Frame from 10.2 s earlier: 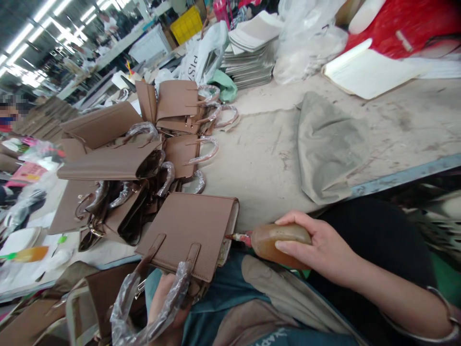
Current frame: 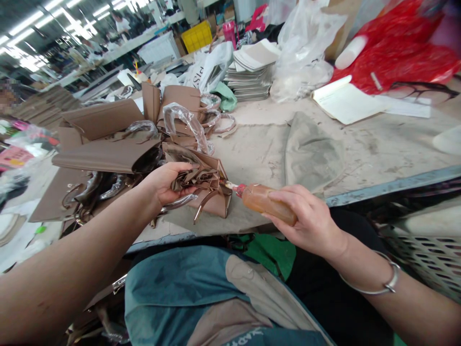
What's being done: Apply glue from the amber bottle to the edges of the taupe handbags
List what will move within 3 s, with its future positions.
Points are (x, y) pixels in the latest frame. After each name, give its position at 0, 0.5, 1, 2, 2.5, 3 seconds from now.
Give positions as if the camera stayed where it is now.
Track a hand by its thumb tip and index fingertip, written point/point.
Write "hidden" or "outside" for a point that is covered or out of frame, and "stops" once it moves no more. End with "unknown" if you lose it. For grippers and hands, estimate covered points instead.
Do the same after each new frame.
right hand: (269, 213)/(268, 198) (269, 214)/(268, 200) (266, 209)/(270, 195) (268, 204)/(275, 188) (264, 215)/(266, 201) (262, 215)/(264, 202)

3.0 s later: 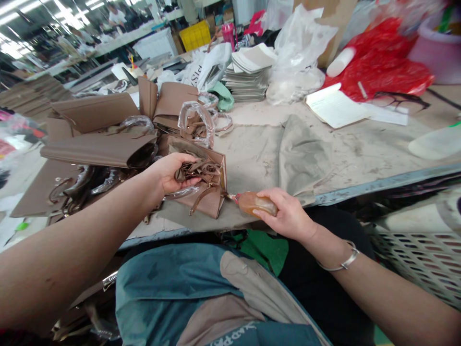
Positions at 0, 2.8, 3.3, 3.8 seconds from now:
amber glue bottle: (254, 204) (249, 176) (252, 167) (251, 165)
right hand: (257, 210)/(259, 198) (249, 171)/(252, 165) (253, 162)/(256, 159) (251, 158)/(254, 158)

